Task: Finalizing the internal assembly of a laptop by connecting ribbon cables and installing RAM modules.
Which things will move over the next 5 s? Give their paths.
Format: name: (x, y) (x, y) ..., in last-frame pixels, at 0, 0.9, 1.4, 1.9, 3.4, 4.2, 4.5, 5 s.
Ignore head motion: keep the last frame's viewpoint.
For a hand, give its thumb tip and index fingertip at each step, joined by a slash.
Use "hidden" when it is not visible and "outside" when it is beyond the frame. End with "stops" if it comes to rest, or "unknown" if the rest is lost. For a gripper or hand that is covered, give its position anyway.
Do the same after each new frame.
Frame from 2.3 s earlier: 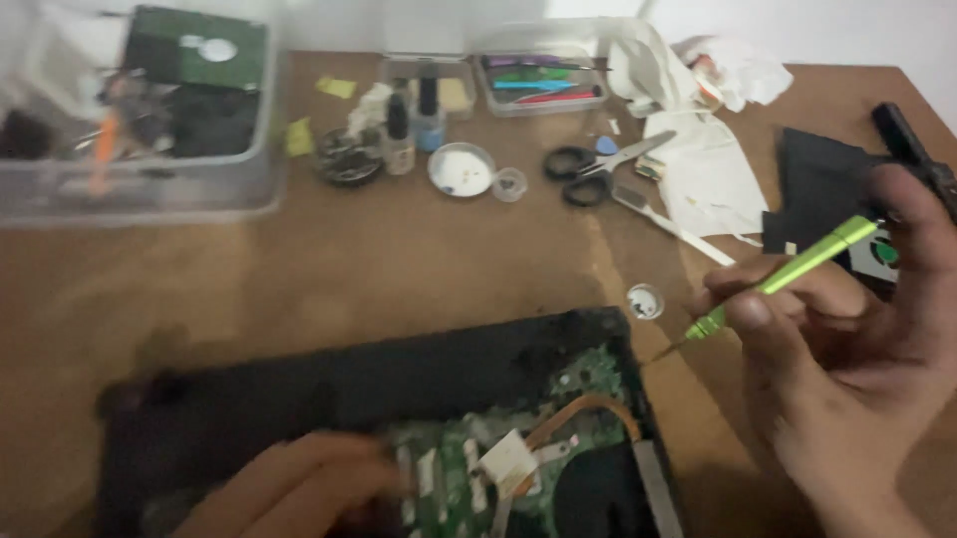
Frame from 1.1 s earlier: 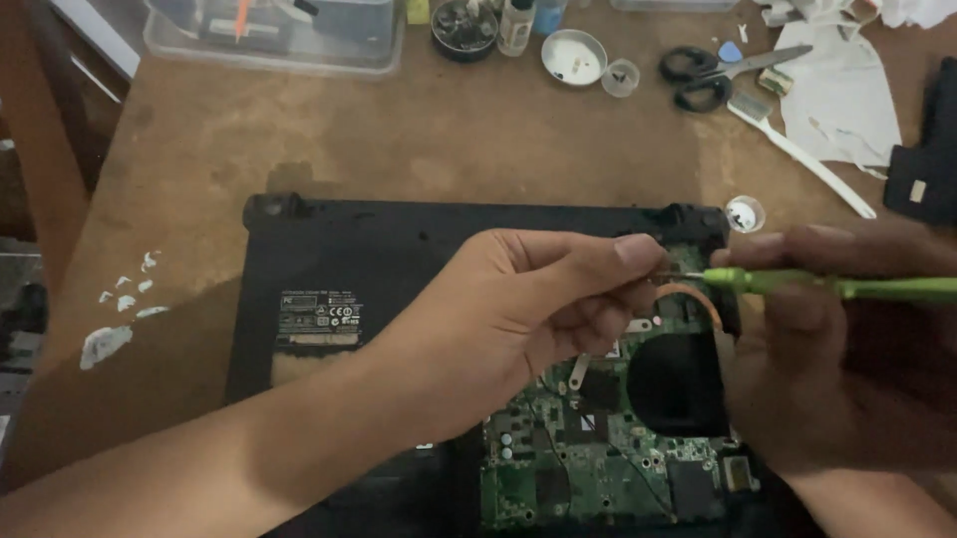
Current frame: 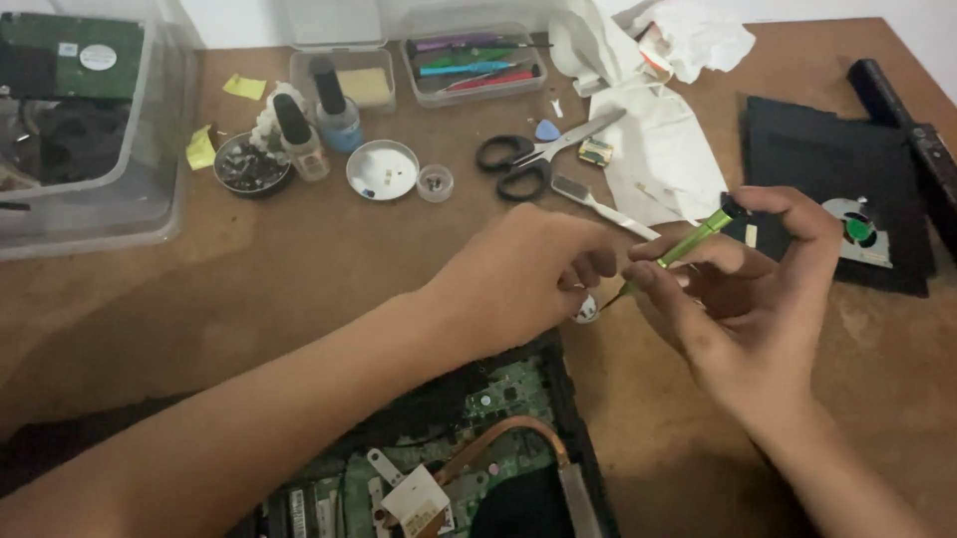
green precision screwdriver: (680, 250) (698, 253) (741, 259) (766, 262) (767, 214) (643, 296) (640, 309) (636, 311)
small Wi-Fi card: (595, 151) (595, 151) (595, 151) (595, 151) (595, 151) (600, 155) (601, 151) (606, 180)
tiny screw: hidden (604, 312) (620, 329) (629, 324) hidden (650, 378) (659, 388) (652, 386)
left hand: (559, 288)/(602, 280) (563, 309)/(575, 290) (612, 350)/(609, 325) (621, 337)/(614, 338) (645, 312)/(638, 288) (582, 148)/(580, 141) (595, 156)/(580, 137) (612, 198)/(591, 182)
right hand: (641, 275)/(739, 206) (668, 268)/(786, 208) (697, 269)/(850, 214) (724, 261)/(884, 220) (741, 216)/(853, 172) (634, 311)/(637, 213) (627, 322)/(641, 289) (619, 327)/(644, 304)

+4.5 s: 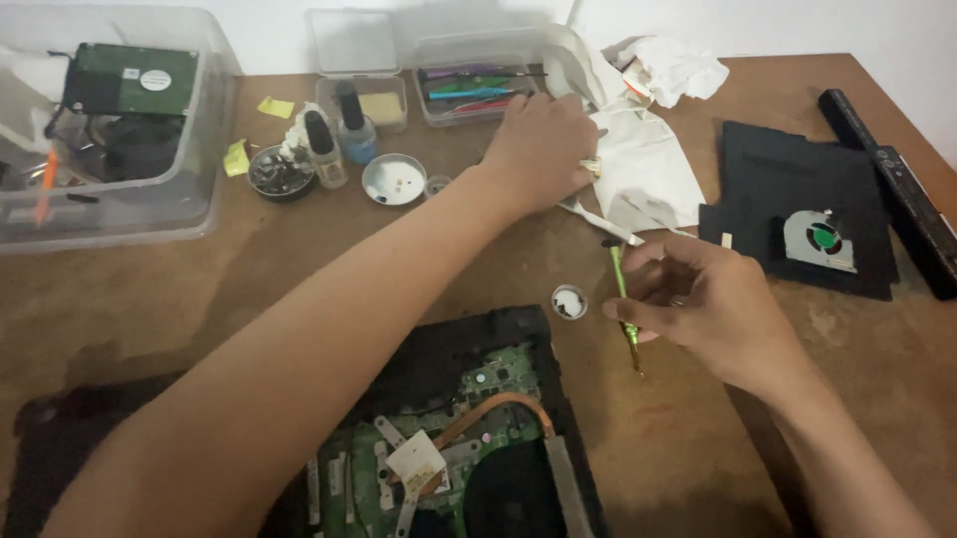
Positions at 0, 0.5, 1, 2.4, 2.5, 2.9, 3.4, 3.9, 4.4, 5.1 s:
small Wi-Fi card: (592, 166) (593, 187) (528, 398) outside outside outside outside outside outside outside
left hand: (586, 171)/(573, 154) (598, 203)/(580, 190) (526, 422)/(513, 381) outside outside outside outside outside outside outside
right hand: (611, 312)/(623, 282) (604, 316)/(626, 296) (616, 324)/(613, 314) outside outside outside outside outside outside outside

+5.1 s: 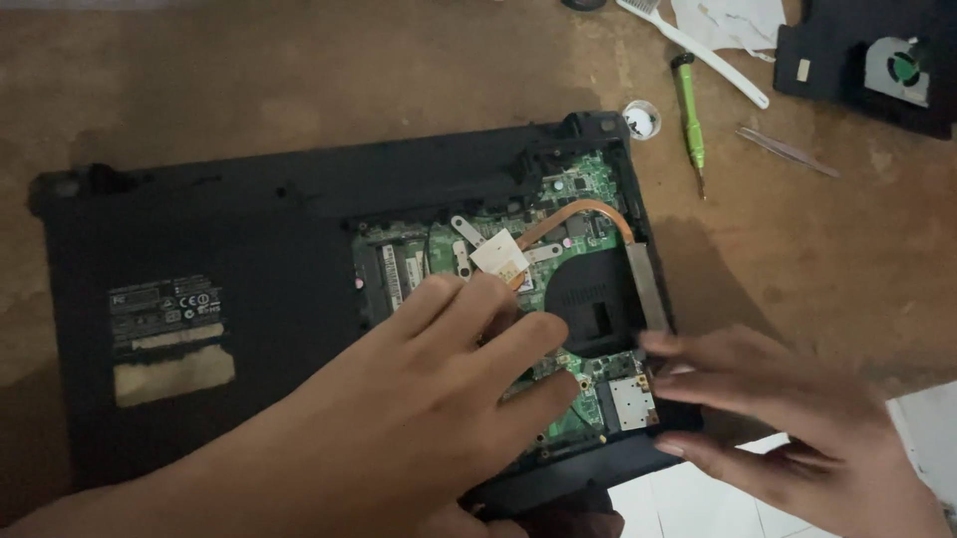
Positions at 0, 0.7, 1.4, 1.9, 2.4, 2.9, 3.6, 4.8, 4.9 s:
green precision screwdriver: (692, 123) (692, 123) (691, 111) (792, 177) (788, 323) (776, 364) (754, 397) (738, 400) (747, 400)
tiny screw: (704, 199) (704, 199) (715, 251) (723, 293) (648, 366) (633, 379) (634, 374) hidden hidden
left hand: outside/(552, 385) (569, 483)/(621, 395) (589, 483)/(628, 414) (583, 460)/(614, 409) (562, 504)/(636, 424) (573, 468)/(632, 397) (585, 455)/(626, 389) (598, 496)/(626, 403) (592, 486)/(630, 406)
right hand: (672, 449)/(651, 382) (721, 436)/(698, 384) (692, 132)/(696, 142) (761, 204)/(772, 215) (733, 354)/(775, 321) (728, 396)/(774, 339) (716, 408)/(671, 367) (775, 397)/(692, 388) (814, 368)/(696, 374)

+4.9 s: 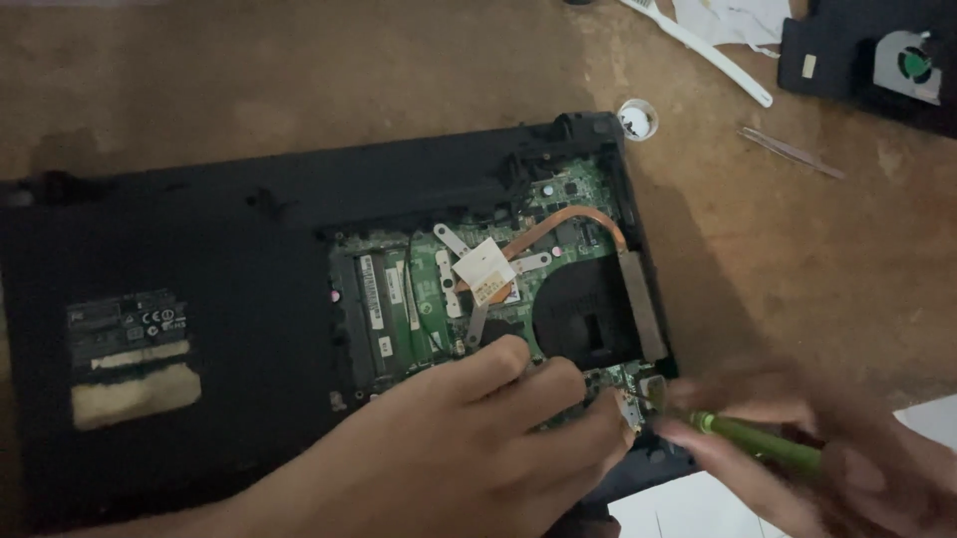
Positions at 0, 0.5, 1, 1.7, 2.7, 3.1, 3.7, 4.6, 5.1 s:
green precision screwdriver: (748, 436) (759, 435) (734, 448) (742, 276) stops
thin black antenna cable: hidden hidden hidden hidden (482, 386) (471, 380) (471, 378) (547, 376) hidden
left hand: (585, 517)/(625, 429) (573, 510)/(621, 435) (573, 503)/(620, 440) (555, 414)/(539, 423) (396, 343)/(430, 327) (402, 336)/(390, 342) (400, 312)/(420, 277) (433, 297)/(427, 321) (580, 397)/(558, 403)
right hand: (821, 400)/(695, 398) (769, 422)/(682, 391) (766, 431)/(701, 395) (746, 300)/(770, 261) (548, 500)/(507, 463) (530, 479)/(514, 458) (549, 467)/(537, 442) (653, 433)/(618, 400) (674, 423)/(661, 403)

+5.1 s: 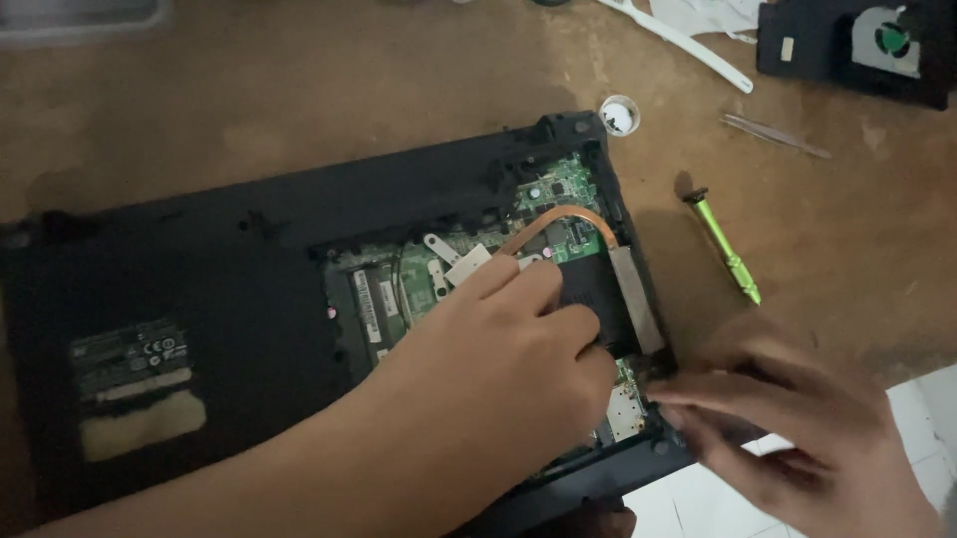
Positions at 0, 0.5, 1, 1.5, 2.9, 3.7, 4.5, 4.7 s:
left hand: (576, 393)/(554, 400) (580, 369)/(560, 408) (626, 373)/(590, 396) (606, 379)/(601, 392) (588, 331)/(549, 383) (624, 374)/(578, 399) (638, 351)/(612, 358) (639, 348)/(607, 362)
right hand: (670, 413)/(656, 394) (665, 426)/(644, 415) (674, 417)/(663, 403) (692, 432)/(654, 399) (666, 412)/(640, 393) (684, 412)/(643, 395) (670, 394)/(642, 378) (672, 398)/(643, 379)

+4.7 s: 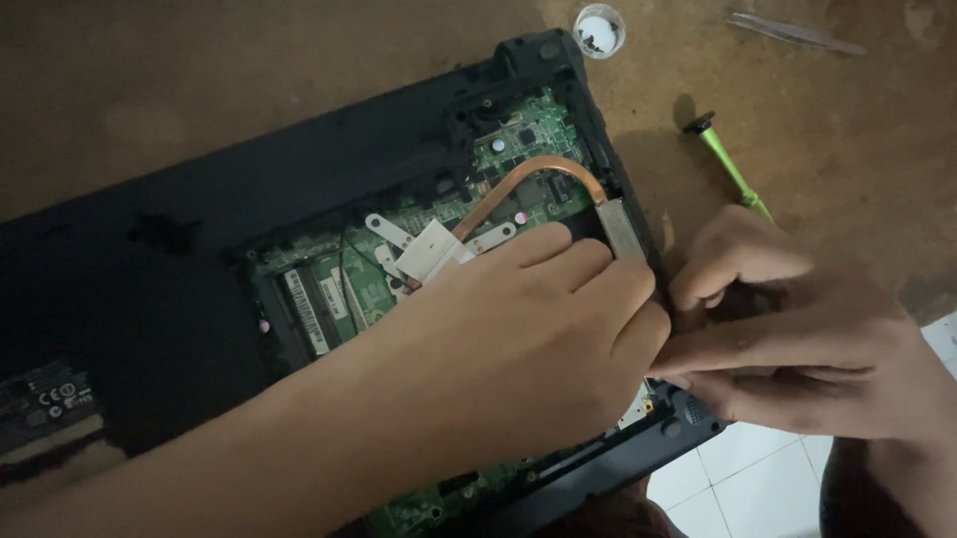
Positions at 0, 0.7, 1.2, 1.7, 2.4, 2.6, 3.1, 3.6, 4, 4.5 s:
left hand: (634, 321)/(598, 342) (627, 329)/(594, 332) (631, 325)/(593, 339) (644, 345)/(626, 351) (612, 333)/(608, 362) (617, 334)/(619, 363) (613, 324)/(623, 337) (638, 334)/(642, 325) (617, 340)/(636, 330) (617, 344)/(630, 332)
right hand: (678, 378)/(642, 358) (689, 381)/(643, 371) (691, 390)/(644, 373) (683, 418)/(649, 391) (696, 441)/(646, 390) (698, 435)/(647, 392) (677, 430)/(637, 379) (694, 424)/(640, 386) (705, 420)/(652, 370) (702, 430)/(646, 377)

